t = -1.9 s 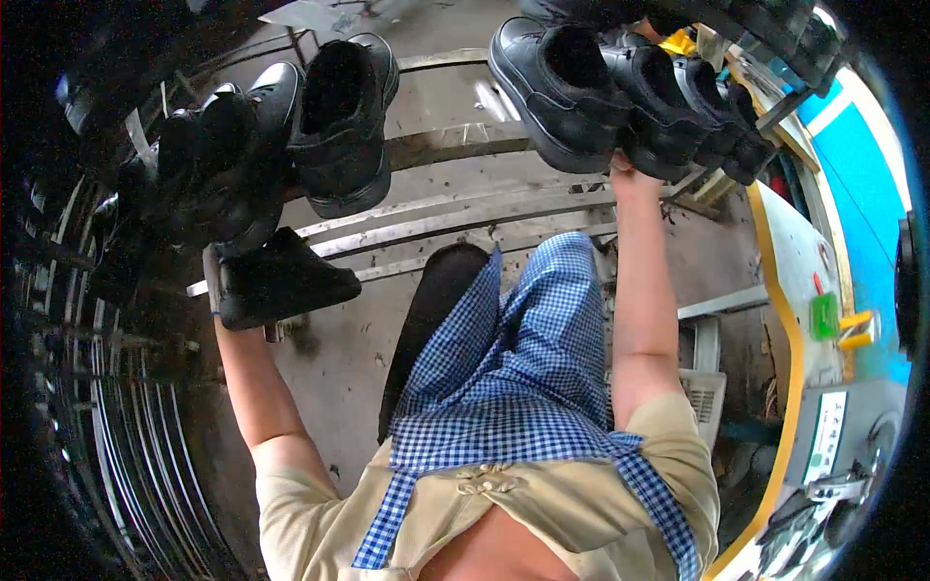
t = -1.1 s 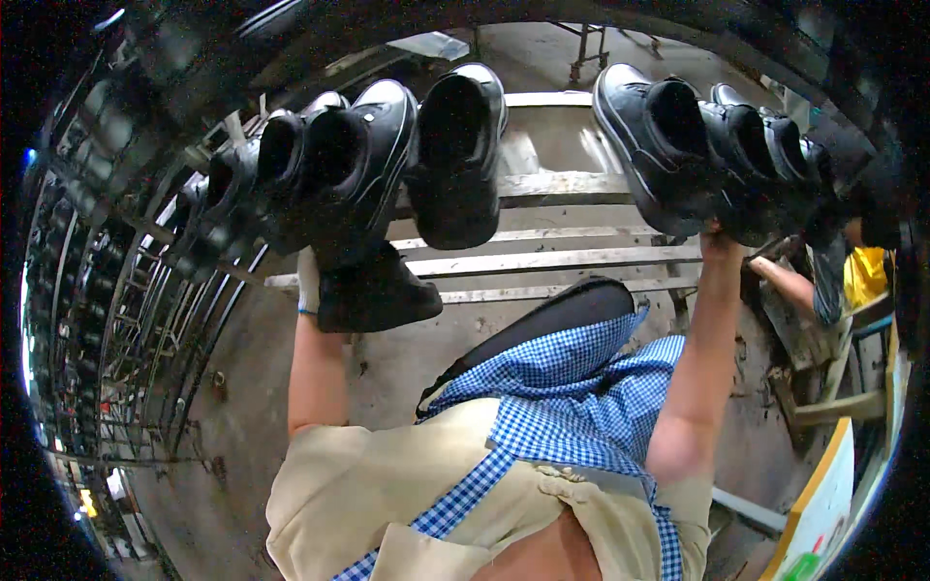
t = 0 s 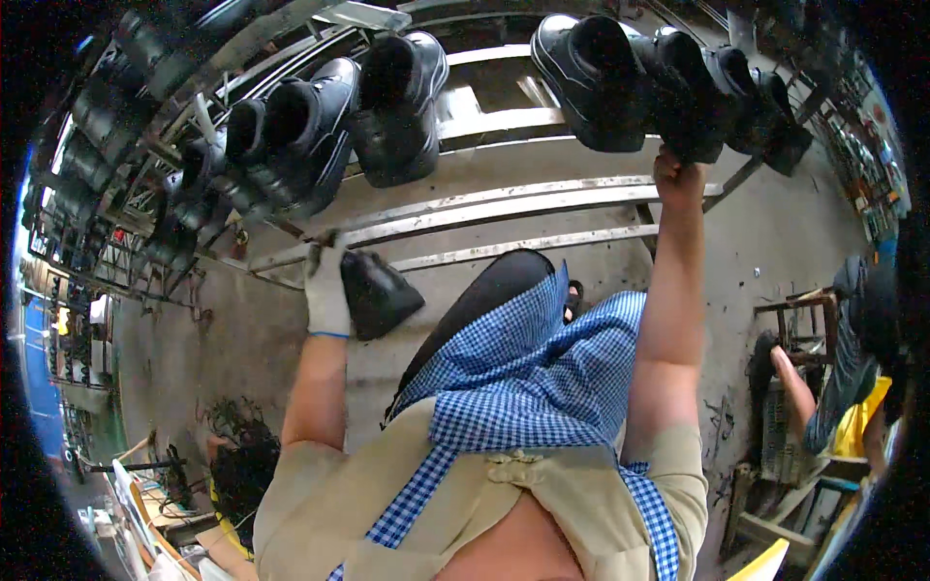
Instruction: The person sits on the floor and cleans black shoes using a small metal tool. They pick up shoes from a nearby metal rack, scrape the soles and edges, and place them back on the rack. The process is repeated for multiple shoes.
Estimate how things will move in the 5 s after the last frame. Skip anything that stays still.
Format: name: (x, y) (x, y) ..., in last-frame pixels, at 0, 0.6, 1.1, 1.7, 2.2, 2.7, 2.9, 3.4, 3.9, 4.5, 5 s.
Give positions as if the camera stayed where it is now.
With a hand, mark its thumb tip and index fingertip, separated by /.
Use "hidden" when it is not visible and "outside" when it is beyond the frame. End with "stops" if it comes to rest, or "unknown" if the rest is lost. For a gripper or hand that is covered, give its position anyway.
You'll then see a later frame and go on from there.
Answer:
black leather shoe: (378, 293) (557, 286) (588, 293) (533, 310) (526, 291) (530, 333) (531, 334) (493, 286) (463, 189) (435, 68) (449, 122)
black leather shoe: (398, 106) (398, 106) (398, 106) (398, 106) (398, 106) (398, 106) (398, 106) (398, 106) (398, 106) (356, 89) (406, 247)
small metal scraping tool: hidden hidden (676, 338) hidden hidden (576, 310) hidden hidden hidden (524, 98) (512, 202)
wheeled metal shoe rack: (480, 200) (444, 200) stops
left hand: (328, 242)/(336, 233) (487, 217)/(487, 215) (483, 267)/(485, 232) (518, 287)/(503, 253) (537, 279)/(536, 238) (544, 318)/(559, 285) (543, 314)/(555, 284) (412, 239)/(427, 229) (441, 299)/(414, 235) (346, 120)/(336, 66) (428, 341)/(441, 312)
right hand: (692, 139)/(679, 141) (537, 383)/(599, 299) (634, 348)/(636, 320) (563, 386)/(576, 359) (591, 351)/(594, 334) (606, 338)/(596, 317) (608, 334)/(606, 309) (543, 369)/(574, 306) (460, 314)/(487, 243) (501, 115)/(496, 103) (443, 354)/(467, 270)

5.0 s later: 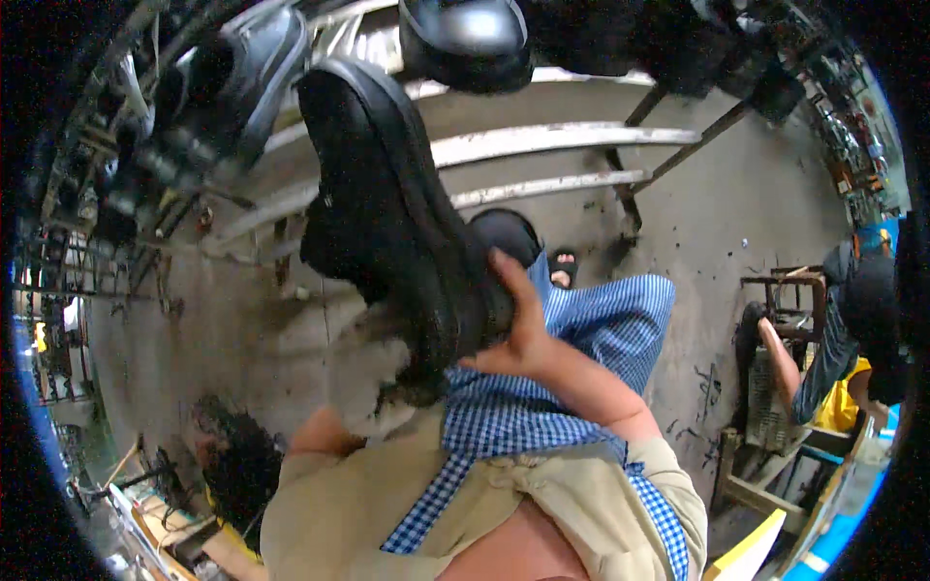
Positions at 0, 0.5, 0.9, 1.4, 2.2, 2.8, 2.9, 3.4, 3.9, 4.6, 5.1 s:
black leather shoe: (400, 225) (439, 303) (424, 288) (431, 281) (477, 256) (473, 288) (449, 278) (460, 313) (428, 302) (419, 272) (464, 255)
small metal scraping tool: (541, 175) (514, 295) hidden hidden hidden hidden hidden (491, 265) (531, 254) hidden hidden
left hand: (439, 356)/(455, 324) (434, 331)/(443, 301) (447, 308)/(451, 283) (438, 294)/(441, 269) (458, 336)/(455, 282) (432, 261)/(394, 215) (429, 259)/(392, 210) (480, 288)/(463, 211) (432, 262)/(408, 201) (300, 211)/(344, 189) (336, 210)/(345, 197)
right hand: (451, 355)/(478, 255) (463, 347)/(473, 264) (492, 311)/(486, 275) (545, 246)/(536, 242) (539, 292)/(514, 285) (531, 296)/(504, 294) (545, 294)/(528, 297) (556, 293)/(523, 271) (549, 278)/(540, 253) (513, 342)/(527, 281) (557, 312)/(546, 286)

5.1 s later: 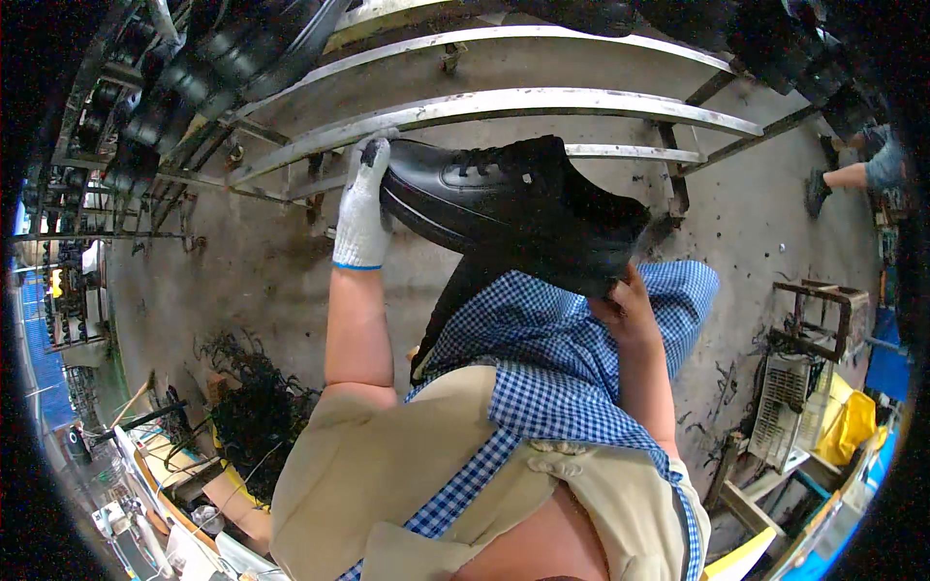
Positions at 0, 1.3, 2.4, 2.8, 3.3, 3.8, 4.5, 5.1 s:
black leather shoe: (516, 211) outside stops
black leather shoe: (262, 44) (291, 143) (465, 225) (482, 231) (474, 211) (483, 237) (438, 248) (408, 194)
small metal scraping tool: hidden (489, 162) (584, 186) (610, 195) hidden hidden (556, 232) (500, 202)
left hand: (379, 148)/(390, 135) (329, 286)/(310, 254) (481, 266)/(480, 229) (483, 259)/(489, 216) (507, 335)/(514, 309) (397, 191)/(367, 159) (424, 203)/(388, 140) (349, 180)/(327, 136)
right hand: (612, 286)/(598, 255) (443, 249)/(455, 130) (532, 247)/(526, 218) (557, 210)/(554, 200) (564, 249)/(543, 236) (580, 262)/(557, 257) (549, 271)/(544, 235) (503, 272)/(470, 257)

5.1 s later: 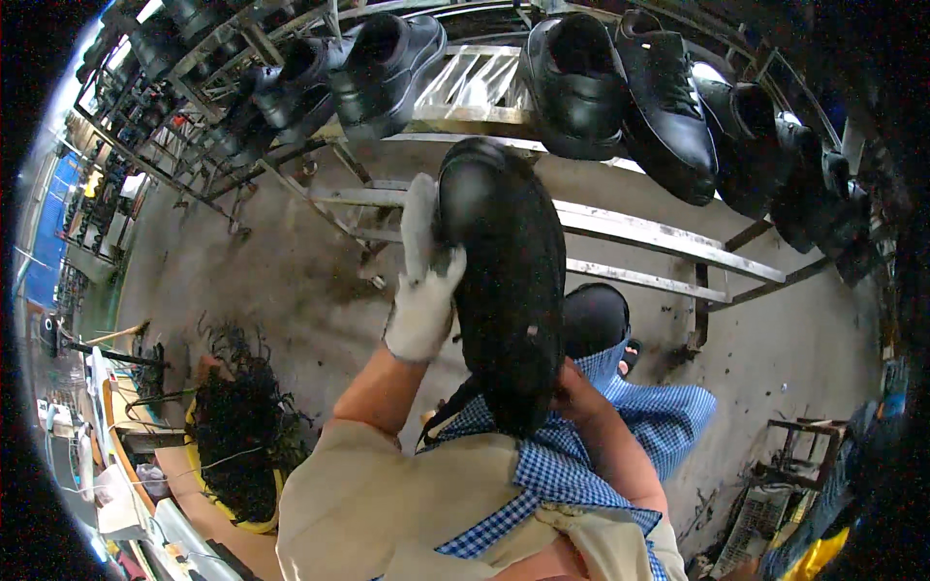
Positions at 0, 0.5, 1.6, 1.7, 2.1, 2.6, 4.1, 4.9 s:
black leather shoe: (501, 283) (464, 119) (461, 89) stops
black leather shoe: (385, 76) (385, 76) (461, 304) (480, 308) (502, 293) (512, 280) (512, 319) (326, 137)
small metal scraping tool: (564, 309) (519, 262) (559, 312) (563, 316) (568, 294) hidden (630, 322) (595, 339)
left hand: (468, 258)/(461, 216) (451, 222)/(425, 197) (419, 309)/(409, 292) (436, 309)/(431, 290) (468, 306)/(462, 277) (527, 406)/(563, 374) (440, 294)/(435, 237) (286, 241)/(285, 224)
right hand: (549, 366)/(521, 347) (527, 226)/(491, 210) (480, 370)/(525, 280) (499, 356)/(537, 277) (530, 334)/(549, 281) (583, 330)/(552, 323) (622, 339)/(605, 327) (582, 352)/(559, 354)

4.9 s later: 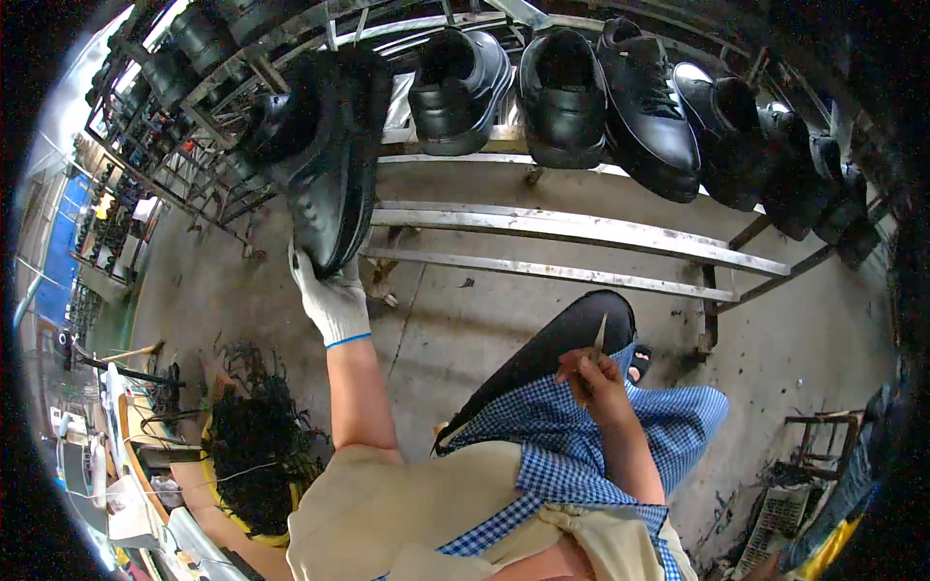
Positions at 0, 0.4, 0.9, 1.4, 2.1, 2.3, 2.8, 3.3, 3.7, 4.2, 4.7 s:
black leather shoe: (334, 157) (366, 104) (380, 127) stops
black leather shoe: (276, 128) (276, 128) (307, 112) (332, 225) (541, 297) (552, 309) (562, 325) (566, 315) (555, 288) (519, 290) (544, 309)
small metal scraping tool: (599, 341) (600, 342) (602, 335) (584, 337) (597, 347) (561, 323) hidden hidden hidden (605, 337) (591, 337)
left hand: (300, 255)/(298, 239) (332, 160)/(312, 156) (288, 126)/(271, 109) (342, 273)/(319, 256) (496, 307)/(494, 277) (512, 334)/(516, 299) (520, 357)/(538, 333) (547, 348)/(552, 315) (517, 318)/(520, 277) (550, 360)/(558, 334) (500, 320)/(501, 272)
right hand: (586, 355)/(564, 358) (586, 357)/(566, 361) (588, 350)/(573, 354) (570, 355)/(557, 359) (555, 361)/(567, 326) (561, 333)/(570, 300) (585, 327)/(590, 315) (560, 369)/(564, 349) (579, 354)/(580, 347) (586, 353)/(579, 322) (610, 353)/(575, 343)

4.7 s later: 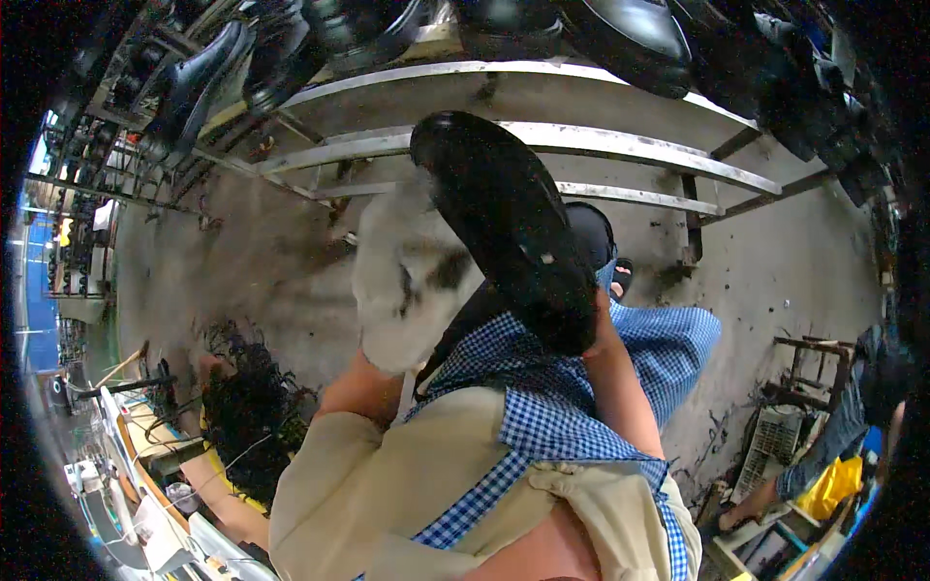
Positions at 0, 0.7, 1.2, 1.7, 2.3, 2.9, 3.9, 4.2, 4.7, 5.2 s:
black leather shoe: (509, 232) (468, 286) (495, 308) (496, 311) (495, 311) (497, 308) (505, 237) (494, 235) (488, 240) (403, 244)
small metal scraping tool: (567, 262) (547, 263) (532, 274) (537, 258) (540, 264) (548, 257) hidden hidden hidden hidden
left hand: (450, 258)/(441, 199) (477, 261)/(440, 191) (515, 299)/(508, 230) (517, 294)/(506, 229) (517, 296)/(508, 231) (522, 288)/(508, 228) (387, 207)/(374, 173) (379, 224)/(363, 181) (364, 207)/(374, 195) (424, 308)/(429, 284)
right hand: (591, 277)/(549, 267) (557, 282)/(538, 270) (577, 311)/(554, 280) (585, 300)/(559, 266) (590, 299)/(564, 273) (594, 300)/(576, 267) (581, 306)/(591, 261) (602, 284)/(582, 269) (570, 292)/(570, 262) (482, 340)/(480, 286)

